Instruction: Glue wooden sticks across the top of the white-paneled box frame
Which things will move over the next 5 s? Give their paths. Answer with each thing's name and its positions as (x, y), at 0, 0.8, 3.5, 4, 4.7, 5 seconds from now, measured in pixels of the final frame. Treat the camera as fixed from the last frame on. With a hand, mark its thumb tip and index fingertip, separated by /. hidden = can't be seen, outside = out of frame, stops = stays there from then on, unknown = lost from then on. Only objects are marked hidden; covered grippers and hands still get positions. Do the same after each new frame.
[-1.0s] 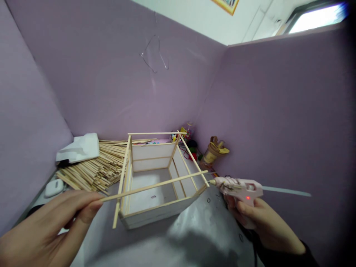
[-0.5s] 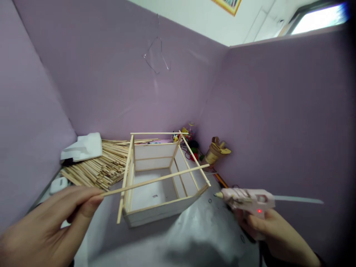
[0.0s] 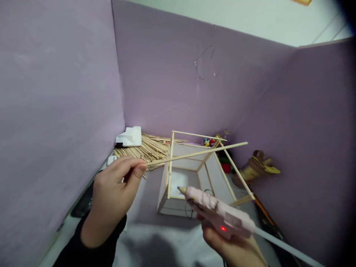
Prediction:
pink hot glue gun: (220, 214) (206, 200) (248, 210) stops
long thin wooden stick: (192, 155) (189, 151) (220, 185) (217, 185) (208, 184) (206, 185)
left hand: (143, 164)/(145, 168) (138, 161)/(140, 165) (160, 175)/(167, 175) (167, 177)/(162, 183) (165, 176)/(161, 181) (160, 179)/(159, 179)
right hand: (196, 232)/(190, 205) (190, 211)/(190, 215) unknown

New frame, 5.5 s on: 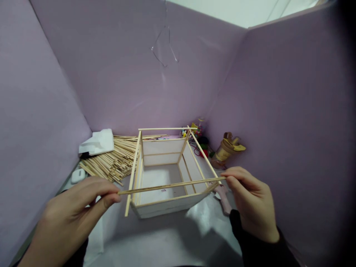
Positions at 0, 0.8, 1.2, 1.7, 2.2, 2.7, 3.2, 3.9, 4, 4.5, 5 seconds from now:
long thin wooden stick: (172, 185) (175, 186) (175, 185) (178, 186) (178, 187) (176, 186) (177, 187) (177, 205) (175, 210) (173, 207) (172, 205)
white-paneled wooden box frame: (169, 173) (169, 173) (169, 173) (169, 173) (169, 173) (169, 173) (169, 173) (169, 171) (168, 168) (168, 164) (167, 162)
left hand: (116, 197)/(114, 194) (121, 220)/(119, 183) (125, 223)/(122, 188) (129, 221)/(125, 193) (130, 220)/(125, 193) (121, 229)/(123, 188) (93, 166)/(131, 157) (126, 169)/(134, 161) (129, 173)/(131, 166) (133, 175)/(133, 170) (132, 174)/(133, 169)
right hand: (225, 176)/(222, 177) (224, 182)/(223, 172) (218, 186)/(220, 175) (219, 185)/(221, 178) (219, 185)/(221, 178) (232, 191)/(230, 174) (240, 157)/(210, 154) (207, 161)/(206, 153) (207, 165)/(207, 154) (205, 168)/(206, 157) (217, 202)/(219, 184)

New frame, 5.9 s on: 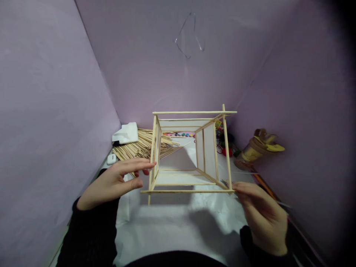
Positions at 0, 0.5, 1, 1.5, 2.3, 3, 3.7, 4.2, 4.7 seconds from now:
long thin wooden stick: (188, 191) (188, 192) (188, 191) (189, 191) (189, 191) (187, 191) (187, 191) (189, 191) (197, 193)
white-paneled wooden box frame: (186, 153) (186, 153) (187, 153) (187, 153) (187, 153) (186, 152) (186, 152) (186, 153) (191, 180)
left hand: (144, 180)/(155, 165) (143, 187)/(154, 164) (143, 187)/(155, 164) (144, 186)/(154, 164) (144, 188)/(155, 163) (145, 195)/(155, 162) (144, 194)/(156, 163) (139, 190)/(156, 162) (118, 181)/(147, 159)

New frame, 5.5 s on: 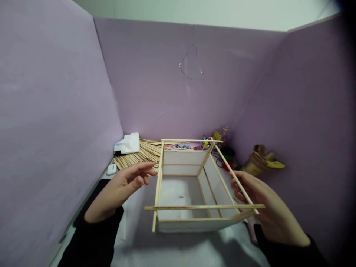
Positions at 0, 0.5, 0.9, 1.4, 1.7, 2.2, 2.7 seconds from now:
long thin wooden stick: (202, 207) (207, 204) (207, 204) (207, 204) (209, 203) (211, 214) (213, 225)
white-paneled wooden box frame: (194, 188) (192, 190) (192, 190) (192, 190) (194, 191) (195, 194) (195, 199)
left hand: (146, 177)/(154, 166) (128, 159)/(124, 153) (143, 200)/(146, 195) (159, 227)/(155, 210) (160, 229)/(161, 217) (157, 228)/(154, 216) (157, 230)/(156, 228)
right hand: (236, 175)/(228, 177) (249, 206)/(240, 201) (224, 238)/(221, 211) (215, 234)/(220, 215) (215, 234)/(216, 221) (215, 236)/(216, 224) (213, 240)/(214, 226)

